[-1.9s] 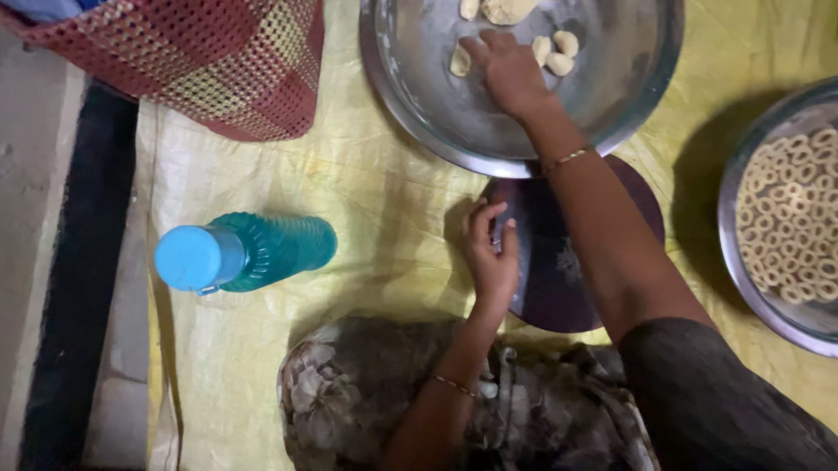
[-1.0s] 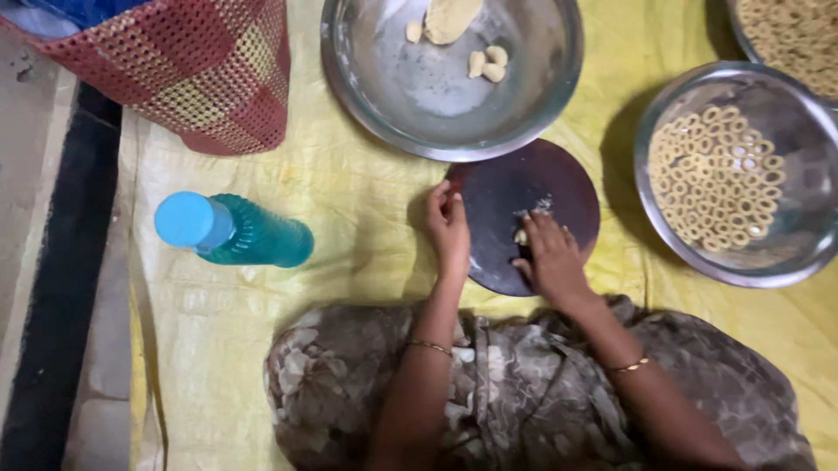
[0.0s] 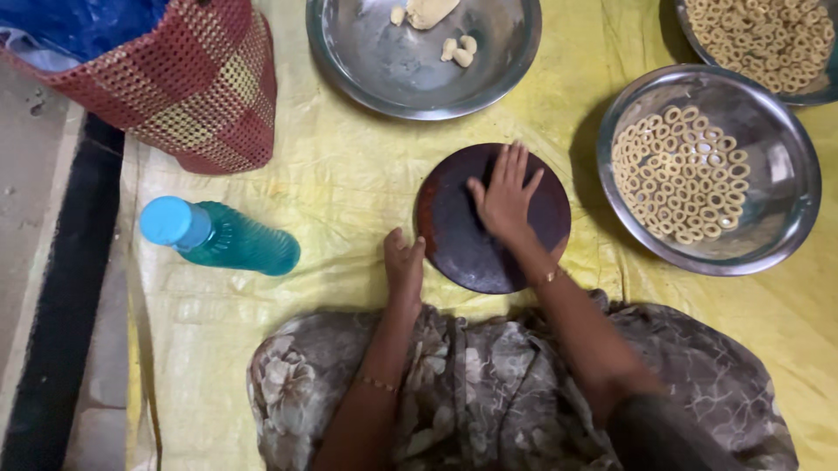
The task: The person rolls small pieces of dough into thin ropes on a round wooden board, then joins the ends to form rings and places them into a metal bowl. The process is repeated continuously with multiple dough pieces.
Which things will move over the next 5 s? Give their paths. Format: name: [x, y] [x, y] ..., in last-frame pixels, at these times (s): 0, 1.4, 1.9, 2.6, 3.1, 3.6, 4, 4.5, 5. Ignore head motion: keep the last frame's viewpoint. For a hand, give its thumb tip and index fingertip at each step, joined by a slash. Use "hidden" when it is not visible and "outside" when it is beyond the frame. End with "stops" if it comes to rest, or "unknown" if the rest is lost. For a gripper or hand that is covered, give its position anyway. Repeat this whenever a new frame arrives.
dough piece rolled into a thin rope: hidden hidden [490, 249] [509, 213] [486, 245] [496, 175] [485, 232] [505, 251] [506, 258]
left hand: [419, 234]/[398, 225] [429, 242]/[419, 223] [431, 241]/[418, 223] [432, 242]/[419, 224] [430, 239]/[420, 221] [433, 241]/[422, 223] [432, 238]/[421, 221] [495, 256]/[491, 241] [497, 254]/[497, 261]
right hand: [469, 180]/[508, 147] [467, 154]/[505, 121] [444, 283]/[472, 242] [467, 186]/[499, 151] [473, 263]/[506, 228] [497, 117]/[529, 85] [477, 236]/[502, 197] [515, 264]/[521, 234] [504, 262]/[501, 248]

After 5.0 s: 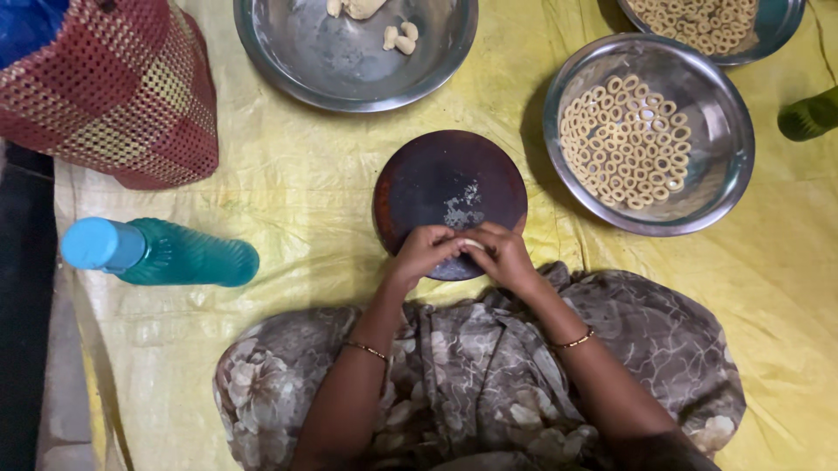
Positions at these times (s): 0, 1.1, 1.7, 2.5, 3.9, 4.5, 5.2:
dough piece rolled into a thin rope: [469, 243] [473, 234] [473, 234] [464, 193] [453, 256] [454, 214] [440, 217]
short thick dough stick: hidden [427, 202] [371, 63] stops
left hand: [461, 241]/[461, 247] [381, 191]/[413, 184] [374, 189]/[380, 180] [403, 229]/[383, 212] stops
right hand: [466, 248]/[461, 233] [421, 219]/[426, 196] [447, 160]/[470, 131] [441, 142]/[466, 101] [403, 272]/[424, 228] [401, 171]/[429, 130] [435, 193]/[460, 158]

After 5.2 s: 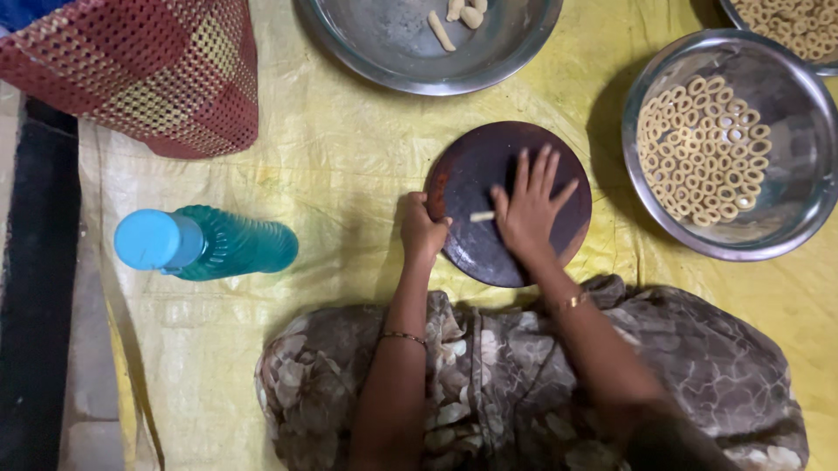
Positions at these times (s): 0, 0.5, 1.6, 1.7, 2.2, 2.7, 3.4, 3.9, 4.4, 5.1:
dough piece rolled into a thin rope: [501, 215] [503, 212] [496, 228] [498, 235] [503, 190] [501, 245] [502, 213] [501, 249] [507, 193] [511, 217]
left hand: [450, 220]/[426, 198] [451, 221]/[427, 199] [448, 219]/[425, 197] [443, 214]/[426, 196] [444, 214]/[427, 197] [406, 191]/[409, 188] [408, 180]/[406, 193] [406, 187]/[382, 176] [414, 187]/[409, 178] [423, 186]/[419, 178]
right hand: [495, 187]/[527, 152] [488, 191]/[517, 150] [462, 231]/[484, 186] [462, 245]/[487, 199] [451, 147]/[470, 104] [442, 262]/[454, 215] [428, 220]/[430, 169] [475, 246]/[498, 206] [497, 135]/[522, 94] [503, 195]/[525, 156]

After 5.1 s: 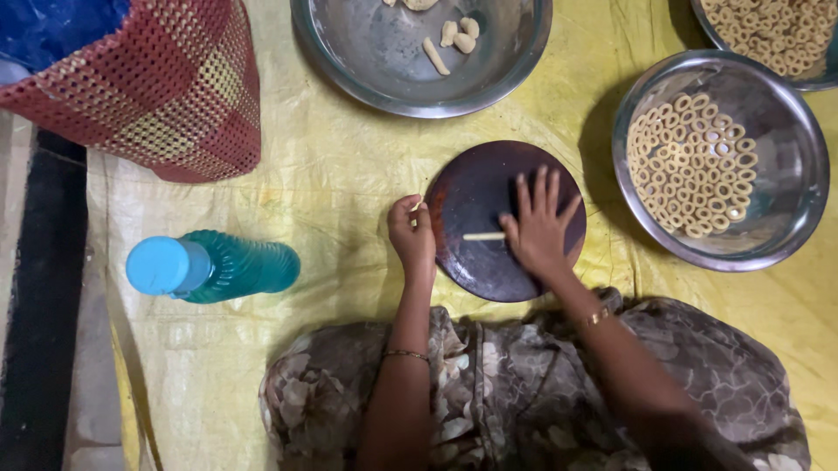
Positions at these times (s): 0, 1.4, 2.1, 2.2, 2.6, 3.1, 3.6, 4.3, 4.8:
dough piece rolled into a thin rope: [509, 235] [508, 232] [503, 249] [503, 253] [509, 221] [508, 241] [503, 246] [504, 252] [499, 234]
left hand: [424, 206]/[419, 198] [430, 205]/[428, 199] [430, 207]/[429, 200] [430, 207]/[428, 200] [425, 205]/[424, 199] [422, 203]/[422, 198] [405, 203]/[404, 196] stops
right hand: [502, 214]/[522, 176] [489, 207]/[514, 168] [477, 251]/[497, 208] [477, 254]/[499, 210] [456, 191]/[476, 151] [447, 236]/[463, 188] [427, 235]/[440, 190] [429, 240]/[440, 193] [491, 204]/[513, 164]

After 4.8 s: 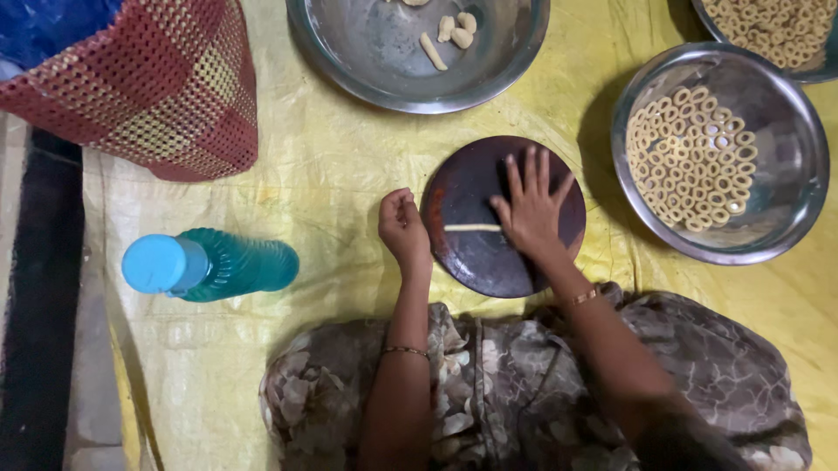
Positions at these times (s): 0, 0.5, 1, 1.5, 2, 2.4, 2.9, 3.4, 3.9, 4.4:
dough piece rolled into a thin rope: [500, 229] [498, 230] [501, 252] [506, 219] [505, 250] [506, 204] [504, 250] [505, 216] [505, 246] [507, 212]
left hand: [407, 197]/[409, 193] [408, 198]/[410, 194] [404, 200]/[403, 194] [390, 201]/[376, 195] [394, 199]/[376, 191] [397, 196]/[385, 187] [387, 198]/[390, 187] stops
right hand: [492, 198]/[512, 158] [492, 197]/[512, 157] [450, 265]/[461, 219] [446, 186]/[464, 140] [498, 242]/[519, 202] [507, 151]/[531, 114] [498, 244]/[516, 203] [447, 182]/[461, 141] [439, 256]/[451, 208] [430, 177]/[443, 134]

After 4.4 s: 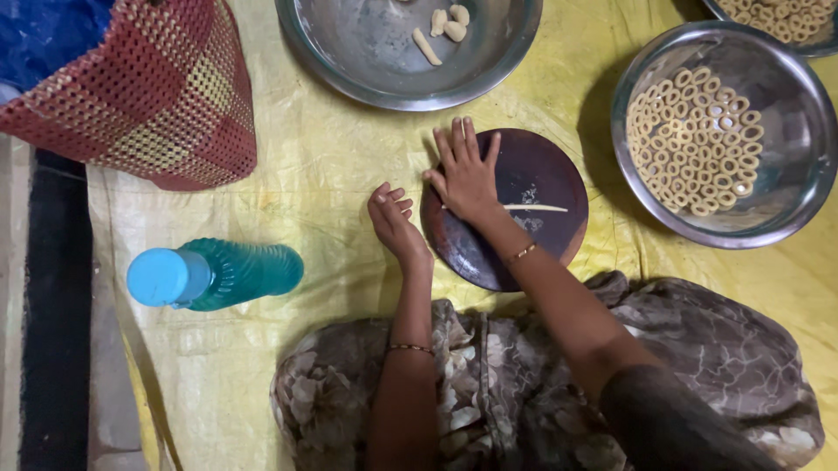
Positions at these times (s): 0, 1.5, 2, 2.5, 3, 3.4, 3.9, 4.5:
dough piece rolled into a thin rope: [505, 207] [501, 201] [508, 234] [499, 212] [505, 231] [503, 230] [506, 226] [499, 217]
left hand: [380, 198]/[387, 186] [566, 167]/[537, 124] [576, 244]/[552, 191] [569, 187]/[541, 140] [554, 230]/[526, 183] [520, 207]/[490, 161] [531, 211]/[510, 161] [492, 179]/[466, 137]
right hand: [426, 174]/[438, 130] [578, 235]/[583, 212] [583, 225]/[582, 213] [589, 219]/[592, 209] [583, 219]/[587, 208] stops

